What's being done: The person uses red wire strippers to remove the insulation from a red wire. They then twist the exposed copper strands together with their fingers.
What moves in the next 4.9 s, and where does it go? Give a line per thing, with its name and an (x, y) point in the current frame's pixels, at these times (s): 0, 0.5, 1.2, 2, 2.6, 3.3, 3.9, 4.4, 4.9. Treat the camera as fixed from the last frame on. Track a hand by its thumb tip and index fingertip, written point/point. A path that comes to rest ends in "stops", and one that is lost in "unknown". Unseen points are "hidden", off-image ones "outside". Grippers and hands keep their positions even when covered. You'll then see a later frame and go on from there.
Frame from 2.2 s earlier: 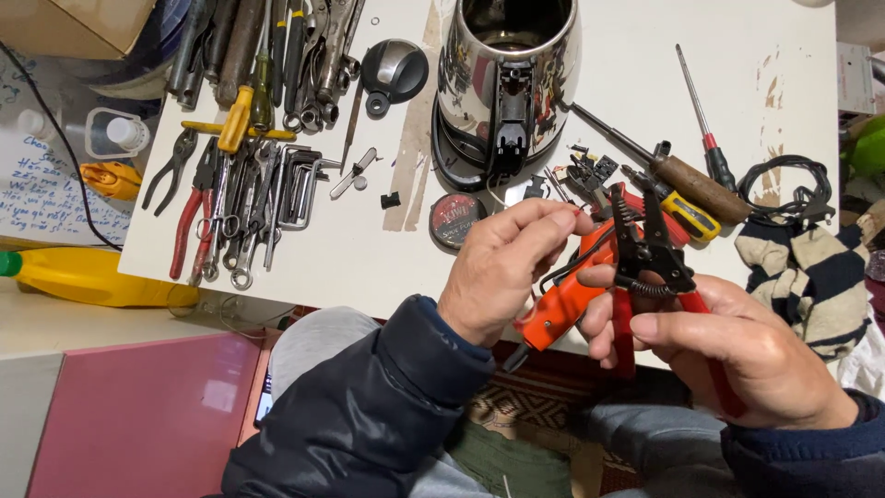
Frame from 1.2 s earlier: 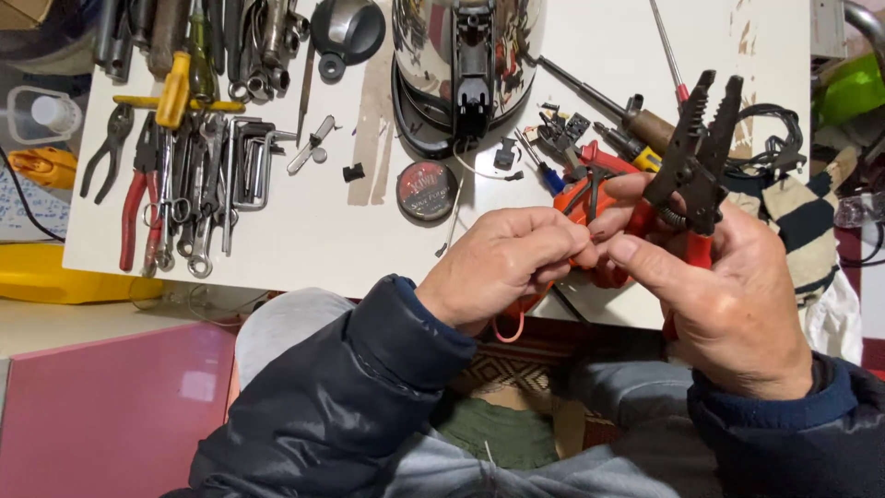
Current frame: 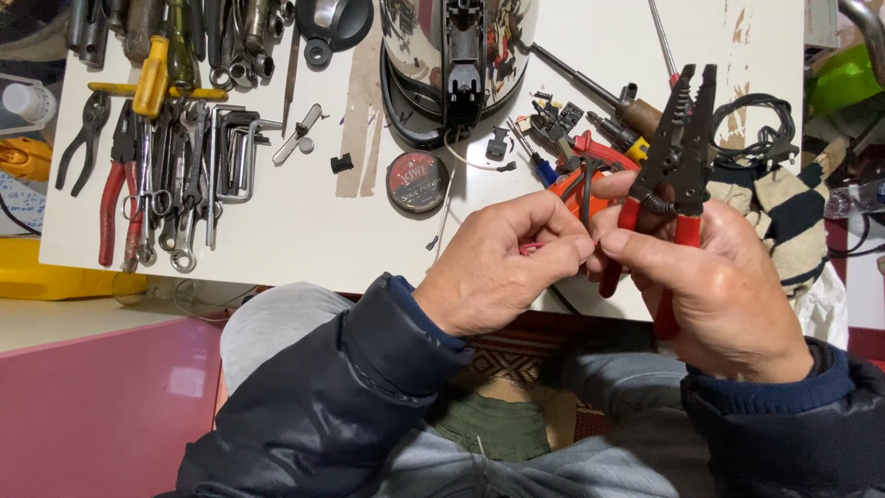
red-handled wire strippers: (665, 201) (660, 203) (666, 208) (658, 201) (658, 217) (656, 204) (641, 208) (642, 205) (747, 217)
short red wire: (532, 249) (539, 278) (541, 251) (540, 251) (525, 242) (532, 242) (538, 270) (536, 290) (449, 204)
left hand: (582, 251)/(579, 261) (581, 240)/(580, 247) (573, 240)/(571, 242) (575, 243)/(572, 250) (578, 237)/(574, 255) (571, 243)/(569, 251) (573, 254)/(568, 255) (568, 254)/(561, 258) (495, 175)/(486, 154)
right hand: (605, 236)/(598, 190) (606, 238)/(596, 192) (606, 239)/(611, 186) (600, 234)/(599, 195) (606, 239)/(609, 187) (606, 240)/(608, 187) (596, 245)/(597, 205) (591, 239)/(590, 207) (708, 233)/(712, 235)

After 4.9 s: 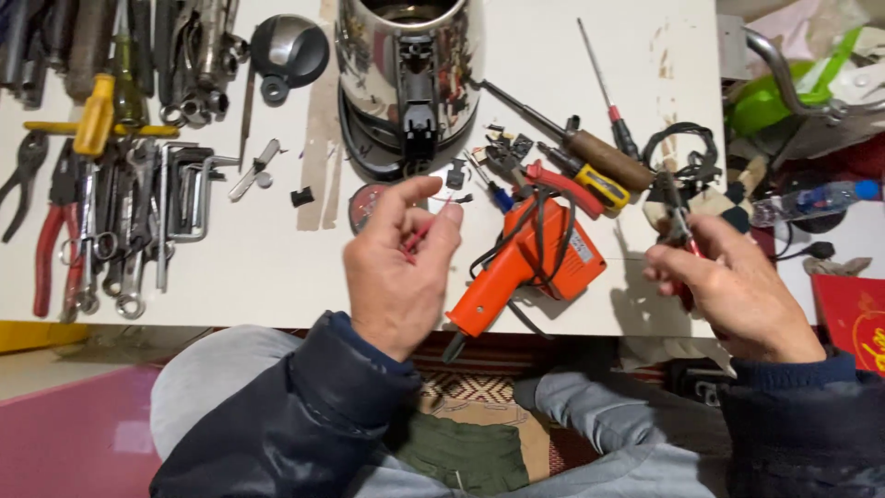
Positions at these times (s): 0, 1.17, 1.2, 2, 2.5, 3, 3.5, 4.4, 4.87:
red-handled wire strippers: (684, 238) (694, 244) (694, 245) (642, 277) (626, 268) (627, 276) stops
short red wire: (413, 239) (590, 172) (587, 169) (455, 210) (455, 231) (479, 279) (537, 224) (511, 222) (500, 224)
thin white kettle wire with black terminal: (445, 199) (445, 199) (445, 199) (445, 199) (445, 199) (445, 199) (445, 199) (452, 212) (459, 211)
left hand: (456, 211)/(446, 190) (612, 178)/(607, 173) (601, 169)/(602, 168) (455, 217)/(472, 229) (457, 242)/(466, 239) (486, 253)/(480, 243) (477, 281)/(483, 243) (459, 204)/(468, 208) (472, 215)/(483, 213)
right hand: (653, 253)/(657, 254) (654, 274)/(685, 206) (655, 272)/(684, 208) (620, 289)/(663, 267) (611, 284)/(638, 228) (496, 254)/(476, 236) (573, 191)/(558, 198) (515, 232)/(509, 219) (509, 228)/(505, 220)

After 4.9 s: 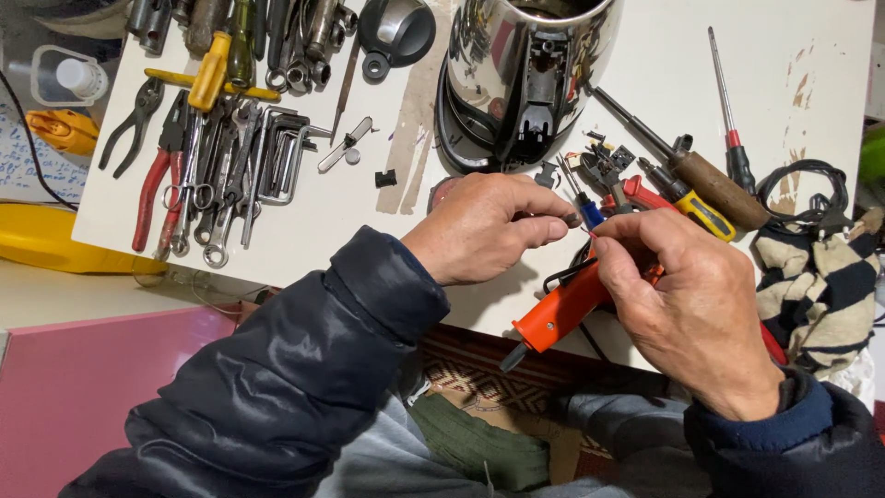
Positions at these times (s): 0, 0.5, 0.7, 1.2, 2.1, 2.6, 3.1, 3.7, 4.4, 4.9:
short red wire: (595, 239) (592, 241) (590, 242) (585, 248) (579, 247) (580, 249) (580, 250) (579, 254) (611, 276) (576, 254)
thin white kettle wire with black terminal: (550, 217) (546, 224) (546, 225) (538, 230) (528, 225) (529, 228) stops
left hand: (564, 225)/(573, 223) (567, 237)/(576, 226) (567, 238)/(573, 229) (563, 245)/(573, 237) (558, 242)/(560, 243) (563, 243)/(564, 247) (558, 246)/(568, 244) (558, 252)/(564, 250) (551, 247)/(553, 253) (555, 247)/(556, 254)
right hand: (605, 245)/(600, 236) (605, 244)/(599, 239) (604, 247)/(595, 244) (595, 260)/(589, 250) (593, 254)/(591, 254) (593, 256)/(594, 262) (592, 258)/(594, 281) (587, 257)/(600, 288) (605, 233)/(603, 225) (583, 260)/(585, 251)

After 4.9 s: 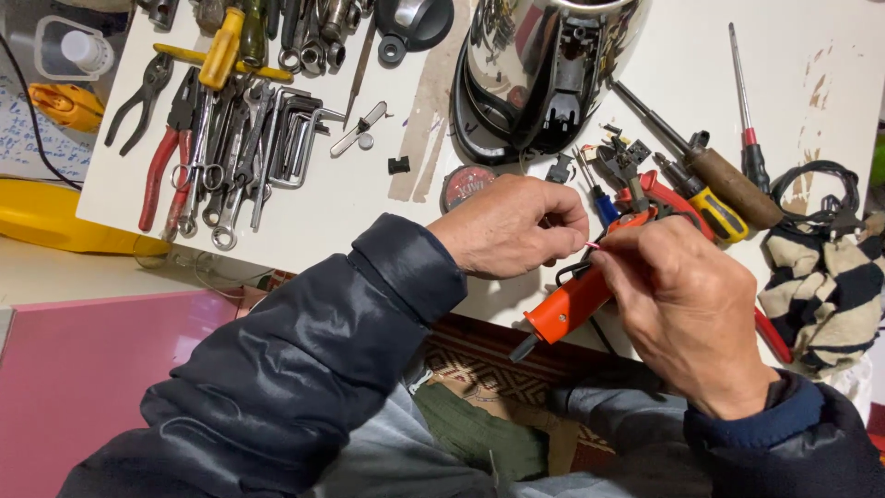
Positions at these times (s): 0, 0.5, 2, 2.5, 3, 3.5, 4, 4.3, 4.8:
thin white kettle wire with black terminal: (549, 225) (552, 223) (577, 246) (556, 220) (559, 216) (584, 241) (564, 224) stops
left hand: (573, 240)/(572, 247) (561, 243)/(584, 223) (559, 247)/(590, 232) (577, 237)/(593, 224) (579, 238)/(596, 225) (579, 244)/(602, 226) (584, 236)/(594, 242) stops
right hand: (602, 254)/(604, 245) (602, 250)/(610, 261) (608, 265)/(602, 267) (602, 261)/(601, 268) (598, 260)/(599, 260) (607, 263)/(607, 272) (615, 258)/(608, 260) (618, 261)/(610, 260) (620, 266)/(615, 270)

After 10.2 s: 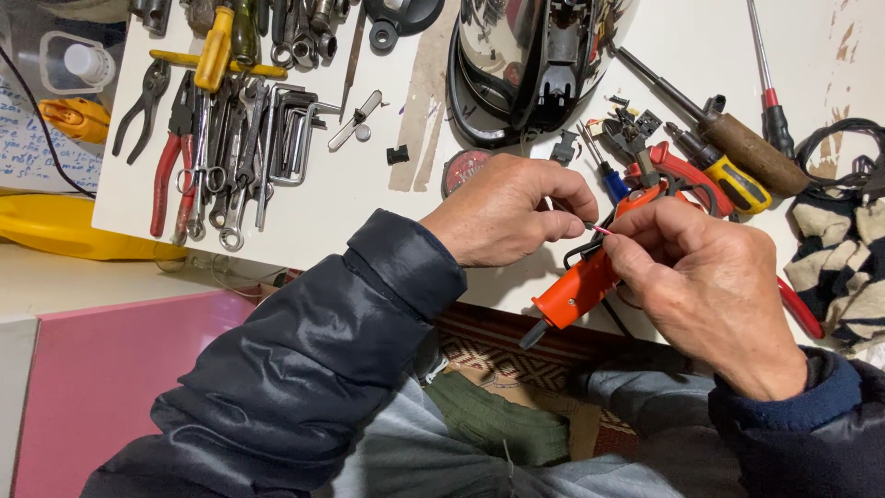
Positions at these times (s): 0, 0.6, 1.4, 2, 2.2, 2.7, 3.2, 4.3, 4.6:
short red wire: (604, 232) (608, 231) (664, 235) (694, 238) (719, 234) (751, 213) (698, 227) (706, 196) (702, 194)
thin white kettle wire with black terminal: (550, 203) (550, 204) (549, 200) (549, 196) (544, 192) (544, 189) (542, 201) (511, 144) (511, 143)
left hand: (581, 229)/(590, 221) (584, 229)/(590, 221) (588, 217)/(589, 217) (593, 216)/(590, 224) (590, 205)/(584, 219) (586, 206)/(585, 213) (581, 218)/(580, 226) (569, 212)/(568, 220) (570, 207)/(568, 219)
right hand: (614, 243)/(616, 246) (623, 242)/(621, 244) (691, 236)/(666, 227) (711, 251)/(702, 224) (759, 236)/(725, 211) (786, 250)/(778, 193) (700, 254)/(686, 201) (714, 207)/(696, 194) (712, 212)/(700, 201)

